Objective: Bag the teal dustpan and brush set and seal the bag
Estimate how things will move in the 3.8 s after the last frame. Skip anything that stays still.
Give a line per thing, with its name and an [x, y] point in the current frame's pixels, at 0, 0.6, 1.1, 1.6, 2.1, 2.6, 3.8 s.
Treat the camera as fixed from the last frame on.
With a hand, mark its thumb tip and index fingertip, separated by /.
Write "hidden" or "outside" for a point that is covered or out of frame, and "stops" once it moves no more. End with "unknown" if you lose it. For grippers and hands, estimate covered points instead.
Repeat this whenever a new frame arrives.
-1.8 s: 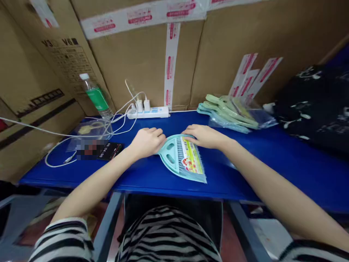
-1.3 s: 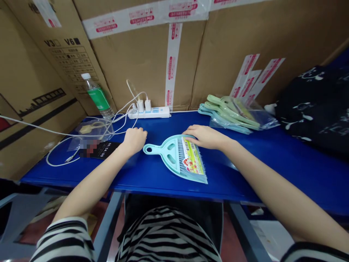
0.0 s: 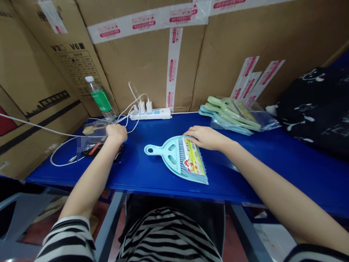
clear plastic bag: [95, 137] [118, 133] [128, 137] [129, 140] [136, 140] [140, 143] [143, 148]
left hand: [130, 135]/[125, 133] [139, 136]/[140, 137] [152, 135]/[149, 134] [145, 146]/[146, 147] [144, 165]/[149, 151] [150, 163]/[153, 151] [151, 167]/[165, 140]

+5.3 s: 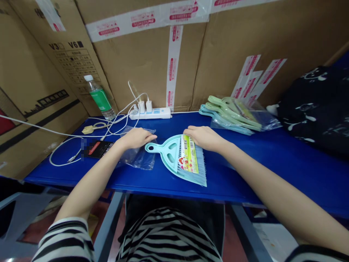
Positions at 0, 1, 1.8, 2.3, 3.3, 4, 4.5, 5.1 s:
teal dustpan and brush set: [181, 156] [175, 154] [172, 155] stops
clear plastic bag: [139, 151] [139, 153] [140, 154] [142, 154] [144, 153] [146, 152] [153, 151] [154, 152]
left hand: [157, 137]/[146, 145] [159, 134]/[149, 143] [161, 136]/[151, 146] [162, 136]/[154, 145] [135, 134]/[138, 128] [136, 135]/[143, 131] [144, 138]/[148, 131] [143, 137]/[146, 134]
right hand: [189, 136]/[185, 139] [186, 132]/[184, 139] [184, 134]/[183, 141] [183, 135]/[182, 142] [182, 134]/[182, 142] [182, 134]/[181, 141] [183, 133]/[183, 140] [183, 126]/[180, 139]

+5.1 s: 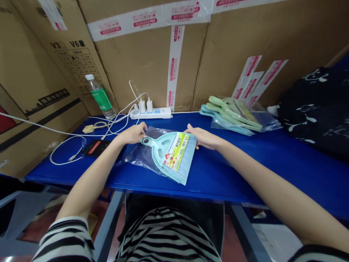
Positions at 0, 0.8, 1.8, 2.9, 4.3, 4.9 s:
teal dustpan and brush set: [172, 153] [170, 146] [169, 145] [169, 144] [165, 142] [165, 143]
clear plastic bag: [154, 151] [161, 149] [166, 148] [167, 147] [170, 147] [171, 148]
left hand: [143, 136]/[147, 133] [139, 136]/[144, 133] [139, 135]/[144, 133] [140, 135]/[145, 133] [135, 132]/[139, 134] [135, 131]/[140, 132]
right hand: [183, 126]/[180, 139] [187, 124]/[176, 130] [177, 139]/[179, 134] [181, 136]/[180, 133] [190, 136]/[185, 132] [194, 136]/[194, 139]

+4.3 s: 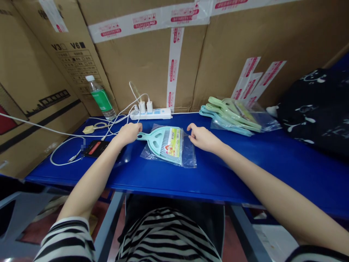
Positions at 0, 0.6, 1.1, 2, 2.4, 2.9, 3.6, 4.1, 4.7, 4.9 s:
teal dustpan and brush set: [165, 143] [165, 143] [169, 144] [174, 138] stops
clear plastic bag: [170, 148] [170, 148] [175, 149] [177, 144] [178, 143] [175, 139] stops
left hand: [135, 132]/[139, 134] [135, 131]/[140, 132] [169, 154]/[169, 153] [155, 158]/[158, 160] [152, 154]/[154, 155] [154, 153]/[153, 155] [159, 147]/[156, 152] [160, 150]/[157, 152] [161, 144]/[156, 148] [161, 144]/[156, 148]
right hand: [190, 137]/[185, 133] [194, 136]/[194, 139] [198, 137]/[196, 141] [204, 149]/[196, 144] [203, 144]/[199, 143] [192, 143]/[197, 149] [192, 152]/[195, 147] [192, 156]/[196, 149] [187, 153]/[197, 150] [190, 151]/[197, 150]

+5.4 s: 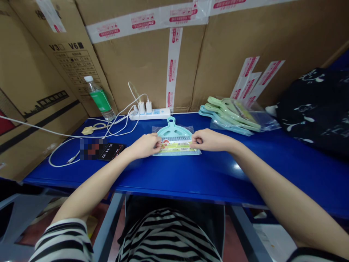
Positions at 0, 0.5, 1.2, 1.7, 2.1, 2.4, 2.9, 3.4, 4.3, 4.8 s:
left hand: [158, 147]/[155, 150] [157, 147]/[156, 149] [154, 143]/[159, 145] [153, 144]/[159, 149] [154, 145]/[158, 149] [155, 144]/[158, 147] [160, 147]/[171, 147] [159, 147]/[172, 148] [148, 143]/[161, 148] [149, 144]/[157, 149]
right hand: [189, 147]/[197, 148] [191, 147]/[196, 147] [193, 148]/[195, 147] [189, 146]/[196, 146] [193, 146]/[195, 146] [193, 146]/[195, 146] [193, 146]/[195, 146] [193, 146]/[196, 146] [197, 150]/[197, 148] [195, 148]/[197, 147]

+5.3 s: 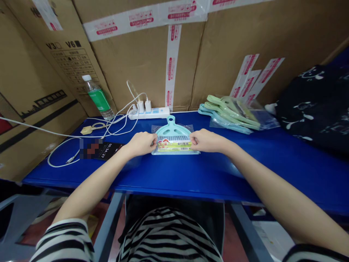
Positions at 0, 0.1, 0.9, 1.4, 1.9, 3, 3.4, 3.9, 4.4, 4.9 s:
left hand: [152, 145]/[152, 147] [152, 145]/[153, 146] [150, 146]/[153, 146] [153, 144]/[158, 143] [158, 147]/[168, 149] [148, 142]/[155, 148] [156, 143]/[153, 150] stops
right hand: [194, 148]/[195, 146] [194, 148]/[195, 146] [195, 144]/[193, 145] [185, 146]/[171, 150] [190, 146]/[174, 149] [195, 142]/[195, 149] [190, 148]/[198, 147] stops

